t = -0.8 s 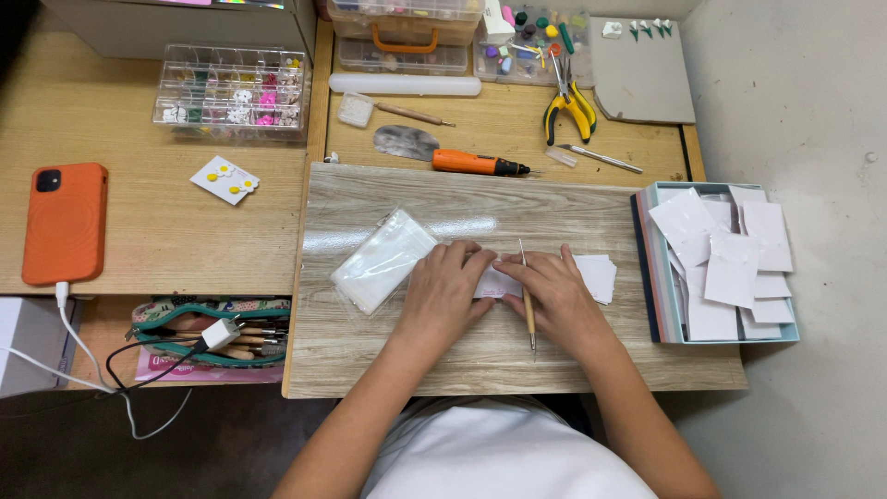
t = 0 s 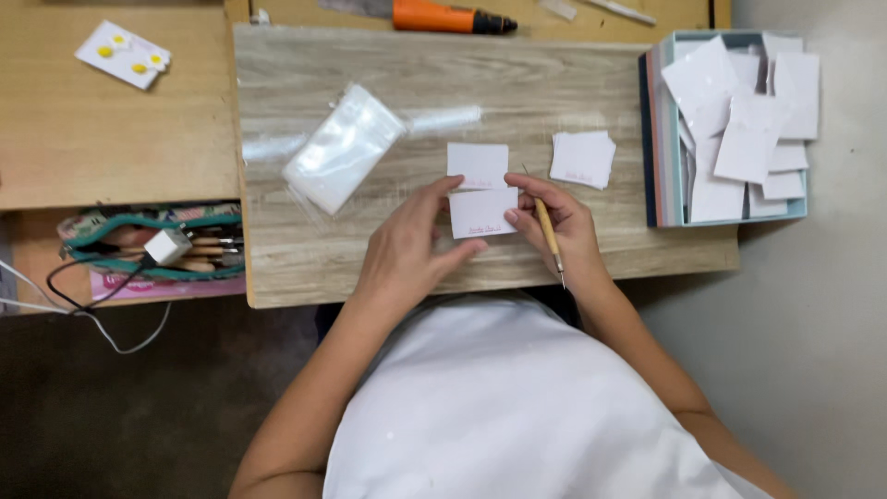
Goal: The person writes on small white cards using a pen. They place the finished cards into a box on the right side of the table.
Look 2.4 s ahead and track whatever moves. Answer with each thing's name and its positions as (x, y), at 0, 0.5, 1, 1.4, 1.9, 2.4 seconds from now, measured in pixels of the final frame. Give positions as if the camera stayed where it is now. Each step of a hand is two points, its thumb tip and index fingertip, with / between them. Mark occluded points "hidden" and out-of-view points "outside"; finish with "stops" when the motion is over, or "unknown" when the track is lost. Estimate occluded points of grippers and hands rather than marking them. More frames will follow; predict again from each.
wooden-handled pen-like craft tool: (547, 231) (576, 198) (540, 194) (533, 194) (529, 197) (522, 201)
small white card with pink lettering: (484, 213) (480, 236) stops
left hand: (480, 245)/(459, 181) (453, 236)/(448, 238) (451, 223)/(448, 232) stops
right hand: (508, 213)/(514, 176) (545, 189)/(515, 181) (503, 200)/(484, 215) (496, 202)/(483, 221) (492, 205)/(478, 223) (481, 208)/(470, 226)

